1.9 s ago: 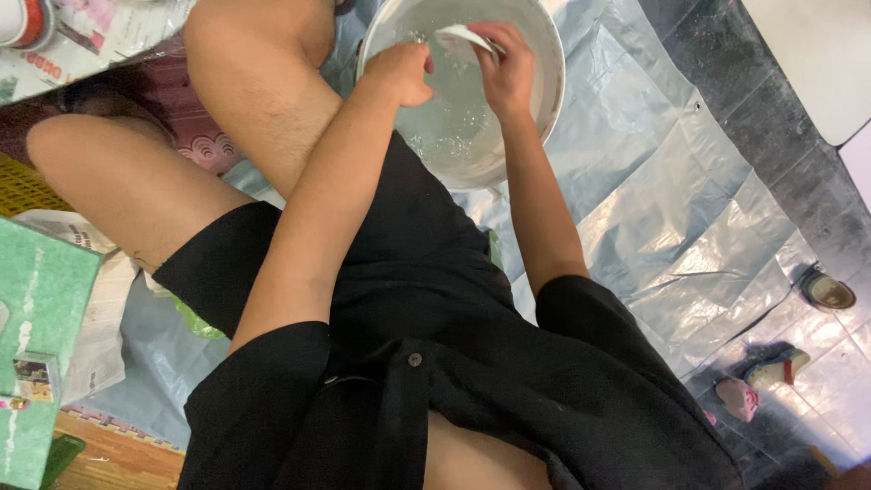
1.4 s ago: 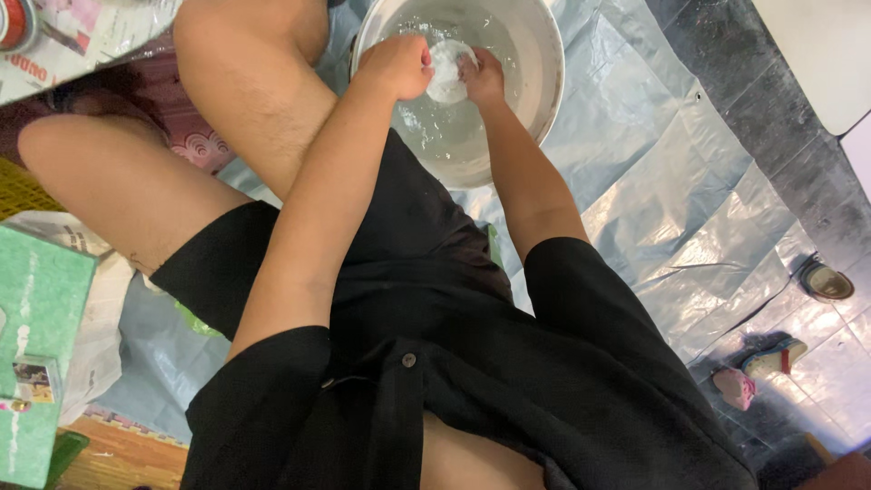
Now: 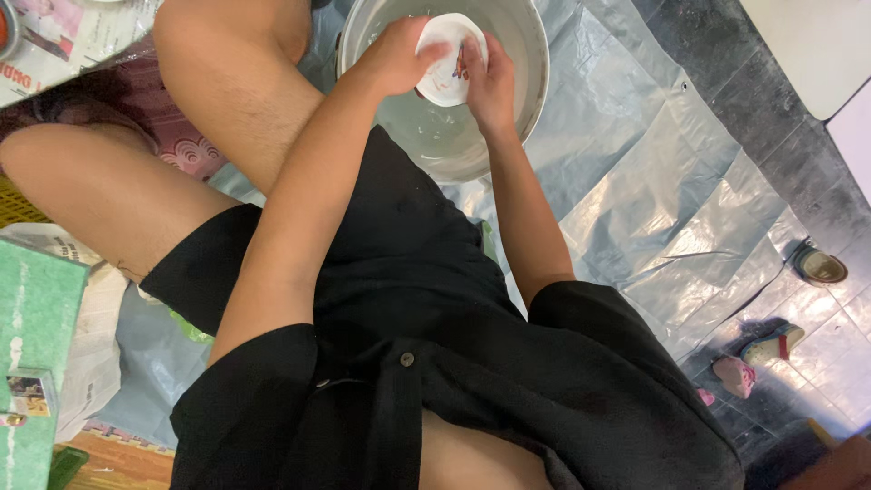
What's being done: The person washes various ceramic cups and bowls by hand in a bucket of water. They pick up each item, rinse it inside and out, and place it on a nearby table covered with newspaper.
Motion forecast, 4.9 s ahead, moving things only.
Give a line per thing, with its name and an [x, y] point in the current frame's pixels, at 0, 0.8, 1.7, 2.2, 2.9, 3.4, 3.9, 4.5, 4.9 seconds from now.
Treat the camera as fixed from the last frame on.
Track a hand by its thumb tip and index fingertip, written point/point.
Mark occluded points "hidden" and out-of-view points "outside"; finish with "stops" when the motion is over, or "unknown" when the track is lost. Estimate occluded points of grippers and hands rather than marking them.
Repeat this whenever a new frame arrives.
small white saucer with red and blue pattern: [449, 59] [453, 40] [432, 66] [443, 49] [459, 41] [449, 37] [429, 38] [433, 50] [428, 41]
left hand: [443, 52]/[436, 43] [415, 63]/[415, 44] [405, 68]/[410, 61] [430, 56]/[404, 10] [440, 61]/[434, 19] [405, 62]/[423, 22] [417, 72]/[416, 37] [411, 70]/[411, 51] [410, 56]/[389, 16]
right hand: [467, 42]/[459, 40] [477, 51]/[465, 28] [445, 53]/[442, 56] [465, 37]/[457, 28] [467, 49]/[473, 17] [456, 44]/[455, 27] [438, 32]/[439, 22] [444, 41]/[444, 40] [446, 34]/[439, 36]

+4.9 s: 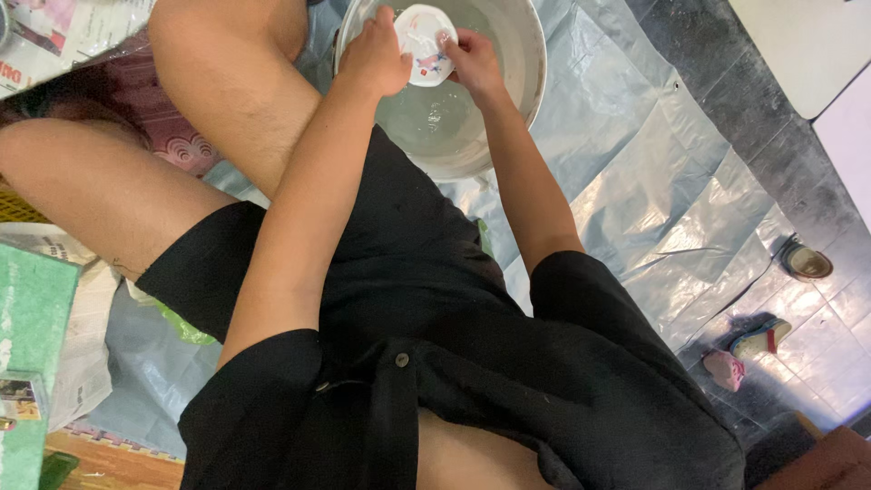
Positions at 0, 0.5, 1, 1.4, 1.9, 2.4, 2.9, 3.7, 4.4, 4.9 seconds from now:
small white saucer with red and blue pattern: [425, 45] [442, 44] [450, 48] [467, 23] [439, 38] [433, 34] [437, 41] [439, 49] [437, 30] [431, 61]
left hand: [407, 59]/[385, 20] [429, 37]/[416, 36] [421, 63]/[410, 36] [411, 76]/[410, 55] [417, 75]/[412, 57] [411, 62]/[386, 36] [431, 47]/[414, 10] [425, 40]/[421, 11] [411, 74]/[404, 43] [413, 70]/[404, 44]
right hand: [443, 38]/[436, 39] [460, 37]/[448, 43] [462, 51]/[463, 37] [476, 29]/[478, 8] [454, 28]/[452, 18] [453, 23]/[447, 23] [449, 28]/[455, 25] [450, 29]/[441, 27] [453, 24]/[452, 7] [441, 48]/[440, 34]

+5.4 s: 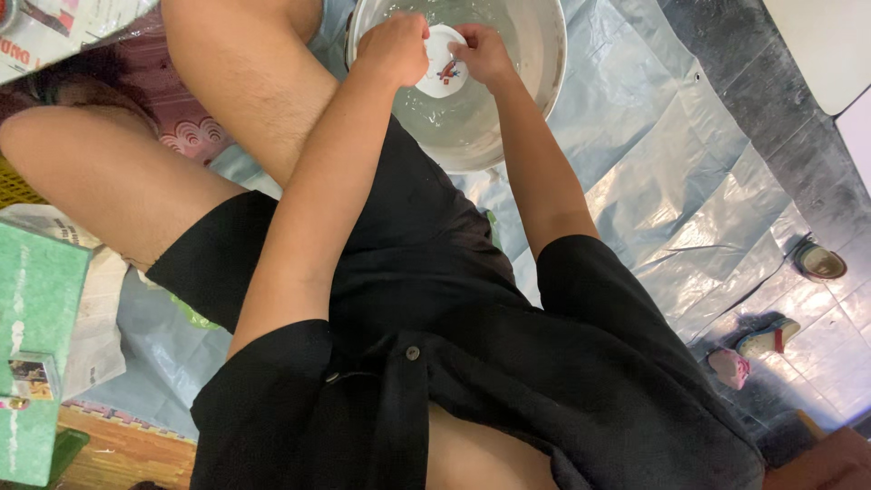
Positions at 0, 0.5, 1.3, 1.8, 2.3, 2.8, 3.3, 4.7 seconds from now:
small white saucer with red and blue pattern: [441, 60] [453, 47] [463, 42] [469, 44] [479, 48] [442, 16] [443, 52] [474, 32]
left hand: [417, 54]/[420, 34] [438, 79]/[418, 18] [456, 44]/[451, 4] [433, 51]/outside [424, 76]/[438, 50] [429, 74]/[440, 56] [418, 75]/[431, 65] [442, 51]/[443, 12]
right hand: [452, 47]/[448, 36] [468, 33]/[468, 21] [476, 25]/[468, 27] [488, 40]/[484, 13] [487, 50]/[486, 32] [460, 14]/[460, 4] [456, 43]/[456, 31] [483, 35]/[488, 7]

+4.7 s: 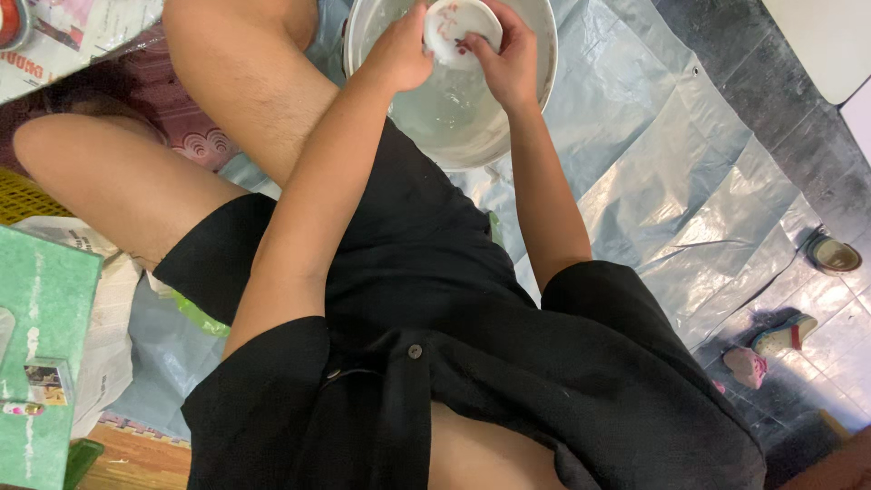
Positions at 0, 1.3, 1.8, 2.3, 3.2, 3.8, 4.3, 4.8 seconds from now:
small white saucer with red and blue pattern: [461, 33] [487, 19] [465, 37] [491, 27] outside outside hidden hidden
left hand: [431, 53]/[430, 15] [425, 57]/[422, 37] [440, 49]/[434, 32] [453, 58]/[438, 49] outside outside outside outside
right hand: [470, 35]/[474, 7] [497, 21]/[501, 1] [483, 36]/[481, 10] [501, 18]/[505, 13] [222, 102]/[202, 31] outside [11, 281]/outside [6, 274]/outside

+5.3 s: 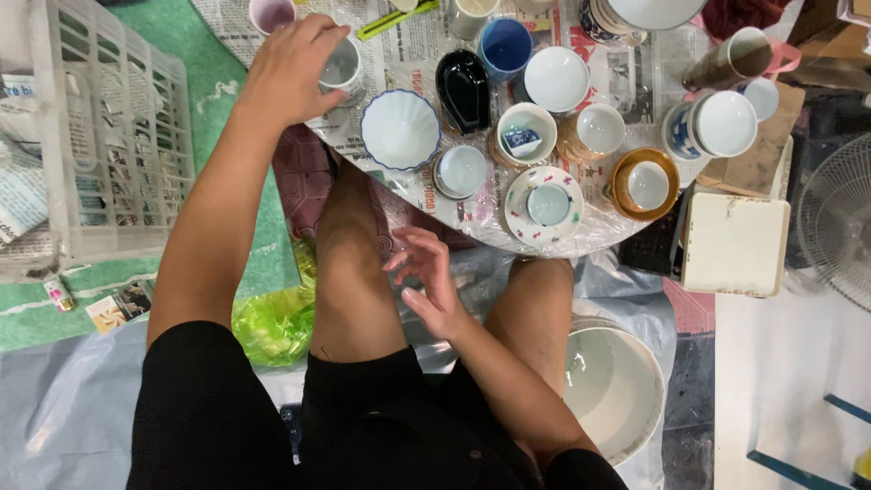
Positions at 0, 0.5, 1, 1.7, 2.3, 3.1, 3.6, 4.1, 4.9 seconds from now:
white cup with dark lettering: [338, 68] [359, 130] [585, 379] [650, 388] [584, 325] [643, 351] [636, 358] [628, 357] [627, 362]
left hand: [343, 96]/[343, 30] [365, 180]/[372, 113] [615, 474]/[693, 451] [709, 392]/[732, 368] [633, 342]/[652, 326] [620, 372]/[677, 346] [628, 379]/[671, 362] [617, 368]/[661, 359] [619, 383]/[661, 362]
right hand: [402, 293]/[412, 237] [408, 285]/[436, 227] [553, 425]/[624, 352] [655, 406]/[687, 391] [583, 348]/[610, 328] [639, 366]/[682, 359] [672, 397]/[701, 393] [663, 374]/[630, 365] [628, 390]/[639, 382]

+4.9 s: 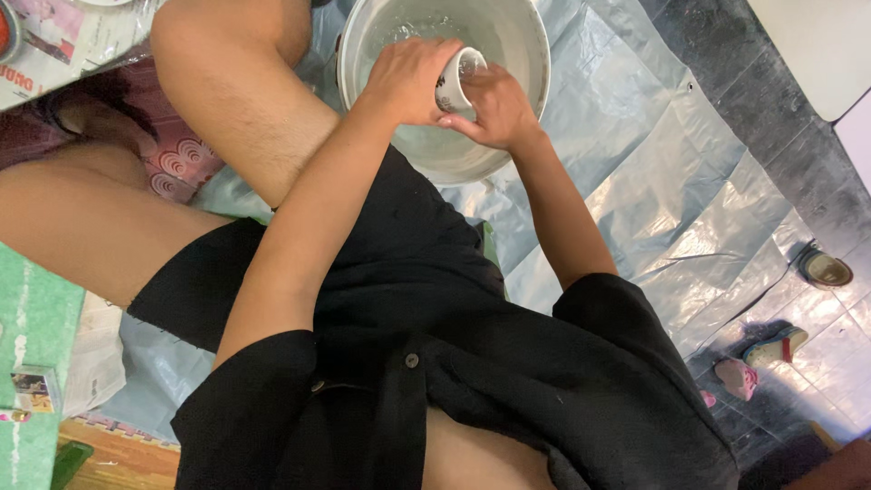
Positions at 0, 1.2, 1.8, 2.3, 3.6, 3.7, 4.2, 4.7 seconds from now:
white cup with dark lettering: [459, 82] [449, 68] [435, 70] hidden [463, 59] [464, 61] [468, 85] [459, 77]
left hand: [448, 120]/[456, 52] [425, 100]/[437, 35] [442, 47]/outside [434, 24]/[403, 1] [454, 100]/[451, 29] [449, 92]/[451, 29] [455, 121]/[459, 61] [442, 117]/[440, 50]
right hand: [443, 124]/[461, 97] [484, 40]/[432, 47] [425, 45]/[405, 49] [407, 71]/[451, 47] [440, 99]/[453, 67] [435, 97]/[453, 67] [446, 120]/[459, 89] [489, 73]/[469, 85]

